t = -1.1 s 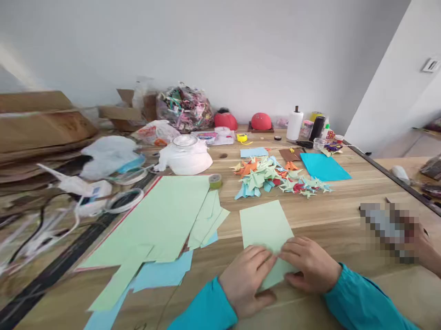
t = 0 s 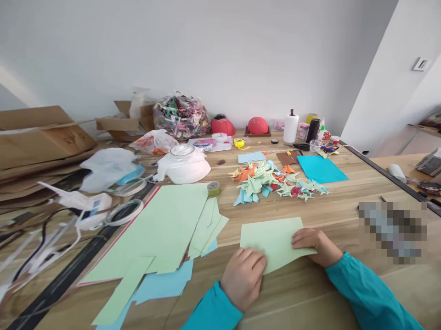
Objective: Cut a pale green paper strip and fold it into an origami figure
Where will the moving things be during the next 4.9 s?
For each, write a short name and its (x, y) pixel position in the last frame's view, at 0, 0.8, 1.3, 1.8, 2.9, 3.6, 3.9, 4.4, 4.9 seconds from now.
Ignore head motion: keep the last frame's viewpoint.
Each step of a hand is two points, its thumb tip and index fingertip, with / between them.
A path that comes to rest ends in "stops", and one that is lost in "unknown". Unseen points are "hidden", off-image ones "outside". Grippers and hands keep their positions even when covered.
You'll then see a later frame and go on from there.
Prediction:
small pale green paper sheet: (274, 242) (271, 239) (268, 248) (272, 241) (270, 251) (269, 250) (269, 251) (269, 252) (272, 256)
left hand: (257, 271)/(266, 262) (256, 260)/(265, 253) (254, 256)/(259, 260) unknown
right hand: (299, 255)/(292, 252) (287, 273)/(286, 270) (305, 288)/(287, 253) (294, 241)/(303, 251) (293, 245)/(291, 245) (292, 246)/(290, 244) (293, 248)/(290, 245) (294, 246)/(291, 247) (297, 253)/(294, 250)

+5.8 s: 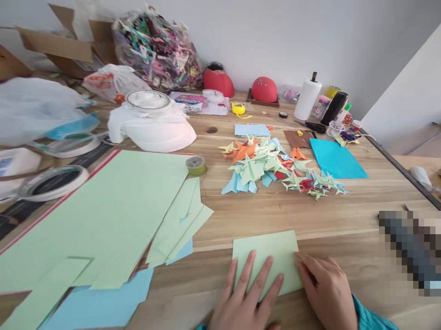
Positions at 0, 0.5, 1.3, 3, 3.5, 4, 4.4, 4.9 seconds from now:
small pale green paper sheet: (267, 262) (266, 261) (268, 255) (266, 244) (260, 252) (260, 255) (271, 249) (276, 257)
left hand: (271, 315)/(284, 278) (267, 312)/(284, 276) outside/(283, 269) (270, 269)/(269, 275) (264, 279)/(265, 271) (274, 283)/(279, 270) (258, 273)/(264, 262) (263, 280)/(275, 263)
right hand: (303, 263)/(295, 257) (302, 260)/(294, 258) (281, 303)/(280, 286) (282, 272)/(281, 271) (309, 259)/(298, 258) (288, 274)/(276, 271) (305, 257)/(292, 254) (305, 258)/(292, 254)

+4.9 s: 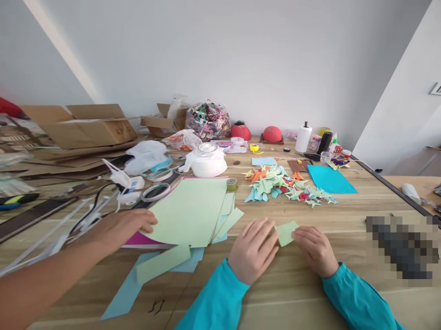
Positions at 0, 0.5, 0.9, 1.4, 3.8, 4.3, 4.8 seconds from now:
small pale green paper sheet: (279, 235) (279, 233) (271, 226) (273, 227) (274, 235) (275, 232) (270, 229)
black-handled scissors: (409, 234) (409, 234) (409, 234) (409, 234) hidden hidden (337, 214)
left hand: (271, 244)/(277, 233) (280, 245)/(282, 244) (264, 235)/(272, 235) (255, 229)/(265, 226) (273, 230)/(274, 223) (272, 229)/(273, 221) (266, 225)/(268, 215)
right hand: (300, 240)/(291, 236) (296, 249)/(285, 244) (303, 237)/(298, 224) (303, 236)/(295, 231) unknown

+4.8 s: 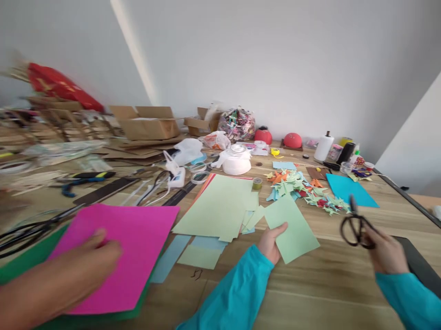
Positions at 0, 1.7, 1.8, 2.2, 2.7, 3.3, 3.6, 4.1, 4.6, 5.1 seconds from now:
small pale green paper sheet: (291, 228) hidden (271, 222) (271, 221) (272, 220) (277, 225) (276, 227) (277, 226) (275, 224) (275, 223)
black-handled scissors: (358, 225) (314, 261) (314, 261) (313, 264) (315, 261) (316, 255) stops
right hand: (368, 225)/(367, 225) (315, 248)/(293, 256) (315, 247)/(293, 256) (315, 248)/(293, 263) (317, 244)/(290, 245) (319, 239)/(297, 231) (316, 240)/(298, 229) (318, 243)/(299, 229) stops

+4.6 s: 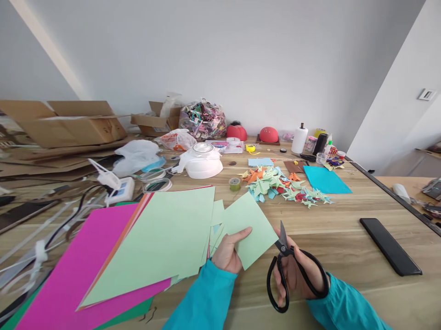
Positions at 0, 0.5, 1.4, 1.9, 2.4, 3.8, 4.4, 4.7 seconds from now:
left hand: (252, 228)/(246, 215) (247, 224)/(250, 216) (253, 227)/(243, 216) (247, 226)/(242, 220) (248, 222)/(242, 218) (252, 222)/(250, 220) (252, 222)/(252, 222) (250, 221)/(249, 220)
right hand: (293, 245)/(274, 232) (294, 245)/(276, 229) (294, 246)/(274, 232) (297, 238)/(271, 234) (302, 236)/(271, 231) (297, 234)/(270, 237) (303, 232)/(271, 236) (302, 230)/(271, 237)

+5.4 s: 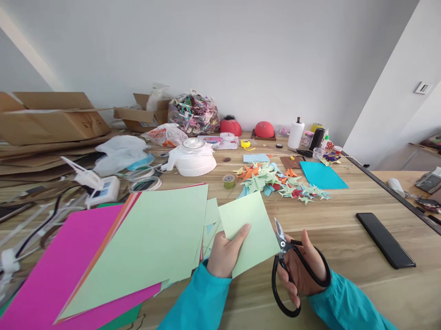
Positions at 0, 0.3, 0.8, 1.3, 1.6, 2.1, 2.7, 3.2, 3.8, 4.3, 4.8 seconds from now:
small pale green paper sheet: (248, 232) (247, 232) (251, 247) (252, 247) (252, 246) (251, 242) (250, 243) (249, 243) (251, 250) (255, 253) (256, 252)
black-handled scissors: (289, 258) (289, 258) (293, 266) (292, 264) (292, 263) (290, 260) (289, 259) (291, 256) (294, 263) (295, 264) (296, 260)
left hand: (251, 224)/(250, 221) (250, 223)/(249, 221) (250, 233)/(254, 223) (254, 238)/(252, 222) (256, 236)/(256, 223) (256, 232)/(253, 223) (255, 232)/(253, 222) (254, 230)/(249, 216) (255, 237)/(254, 226) (258, 240)/(257, 223) (257, 235)/(257, 221)
right hand: (301, 227)/(268, 232) (301, 228)/(271, 230) (297, 232)/(269, 246) (297, 230)/(269, 244) (297, 230)/(270, 244) (297, 227)/(268, 237) (299, 227)/(267, 241) (301, 226)/(269, 233) (300, 228)/(266, 246) (303, 229)/(266, 252) (304, 228)/(268, 241)

